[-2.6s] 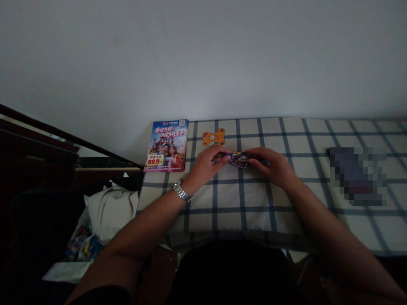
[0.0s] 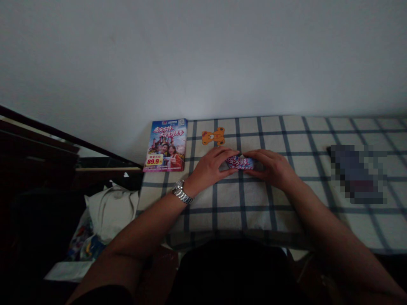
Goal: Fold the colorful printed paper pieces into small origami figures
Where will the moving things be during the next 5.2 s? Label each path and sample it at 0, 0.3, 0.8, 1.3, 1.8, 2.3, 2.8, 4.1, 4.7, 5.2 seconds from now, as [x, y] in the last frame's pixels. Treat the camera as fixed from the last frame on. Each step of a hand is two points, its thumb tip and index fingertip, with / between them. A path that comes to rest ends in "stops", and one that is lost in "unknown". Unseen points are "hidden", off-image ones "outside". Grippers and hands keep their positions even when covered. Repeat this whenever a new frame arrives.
left hand: [238, 170]/[240, 154] [238, 172]/[239, 155] [238, 172]/[239, 157] [236, 166]/[234, 163] [235, 166]/[234, 165] [235, 166]/[234, 166] [234, 160]/[235, 154] [234, 162]/[239, 156] [238, 167]/[239, 158] [238, 167]/[236, 153]
right hand: [246, 170]/[242, 156] [245, 171]/[243, 159] [245, 171]/[244, 159] [245, 170]/[243, 160] [246, 169]/[245, 161] [247, 166]/[248, 161] [250, 165]/[244, 162] [251, 159]/[244, 154] [246, 165]/[241, 156] [247, 167]/[244, 151]

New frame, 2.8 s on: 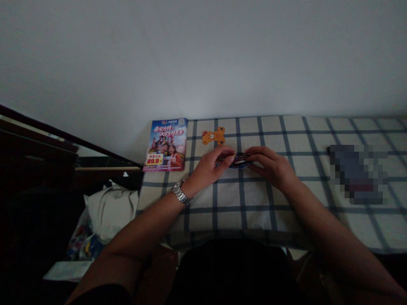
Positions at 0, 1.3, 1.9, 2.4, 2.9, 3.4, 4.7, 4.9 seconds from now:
left hand: [234, 159]/[235, 153] [234, 162]/[239, 156] [238, 167]/[239, 158] [238, 167]/[236, 152] [238, 167]/[236, 155] [237, 167]/[236, 153] [235, 162]/[235, 149] [235, 161]/[234, 149]
right hand: [250, 165]/[244, 161] [251, 159]/[245, 154] [246, 165]/[241, 156] [247, 167]/[244, 151] [246, 167]/[243, 153] [246, 169]/[243, 152] [249, 164]/[249, 148] [249, 162]/[248, 149]

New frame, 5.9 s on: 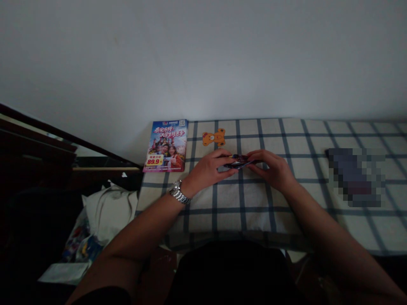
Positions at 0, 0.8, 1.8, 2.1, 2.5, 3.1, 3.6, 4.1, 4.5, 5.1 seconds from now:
colorful folded paper boat: [238, 161] [236, 162] [275, 132] stops
left hand: [237, 172]/[237, 162] [237, 172]/[239, 158] [228, 161]/[230, 154] [228, 161]/[230, 154] [229, 161]/[231, 155] [228, 161]/[231, 157] [229, 162]/[232, 156] [182, 165]/[185, 158] [173, 172]/[173, 161] [171, 172]/[172, 164]
right hand: [249, 166]/[249, 163] [247, 167]/[245, 164] [283, 140]/[284, 137] [286, 138]/[289, 136] [291, 136]/[292, 129] [249, 164]/[243, 155] stops

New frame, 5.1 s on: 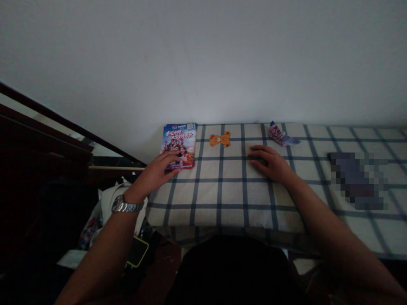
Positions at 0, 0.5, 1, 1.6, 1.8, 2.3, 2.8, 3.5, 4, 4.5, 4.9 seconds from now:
colorful printed flyer sheet: [177, 147] [178, 145] [199, 143] [233, 151] [233, 151] [233, 153] [234, 152] [234, 154] [236, 164] [237, 166] [239, 167]
left hand: [180, 169]/[182, 162] [175, 160]/[178, 160] [203, 155]/[204, 154] [244, 175]/[242, 174] [243, 177]/[244, 175] [236, 186]/[240, 171] [232, 178]/[235, 168] [231, 167]/[232, 166] [232, 168]/[234, 161] [231, 167]/[233, 154] [233, 168]/[238, 157]
right hand: [253, 162]/[248, 157] [253, 162]/[248, 156] [254, 162]/[248, 156] [256, 158]/[250, 150] [251, 164]/[245, 154] [248, 168]/[242, 160] [248, 167]/[242, 160] [249, 171]/[245, 166] [251, 166]/[249, 166] [250, 166]/[250, 166] [250, 164]/[251, 162]

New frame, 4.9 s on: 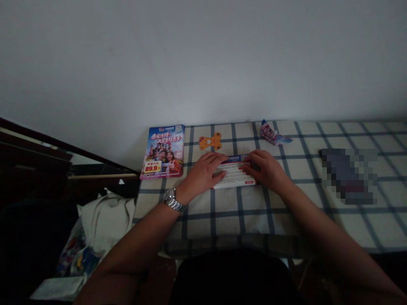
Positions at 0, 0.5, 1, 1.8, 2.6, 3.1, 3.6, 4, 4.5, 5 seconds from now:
left hand: [226, 172]/[231, 160] [225, 172]/[224, 156] [225, 171]/[224, 157] [220, 166]/[222, 156] [220, 166]/[220, 155] [220, 165]/[219, 154] [220, 165]/[219, 154] [221, 165]/[222, 156] [223, 166]/[226, 165] [223, 166]/[226, 165]

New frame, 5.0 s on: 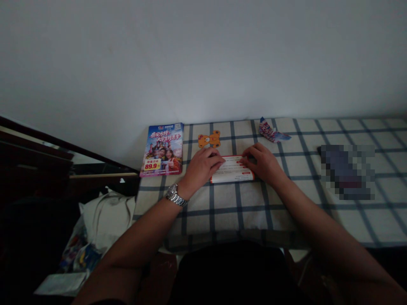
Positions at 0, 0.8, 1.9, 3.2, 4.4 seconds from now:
left hand: [222, 164]/[225, 162] [228, 173]/[230, 166] [229, 176]/[230, 166] [229, 177]/[230, 166] [230, 183]/[231, 165]
right hand: [243, 159]/[243, 158] [243, 159]/[244, 158] [237, 179]/[232, 167] [234, 181]/[231, 168] [241, 183]/[234, 166]

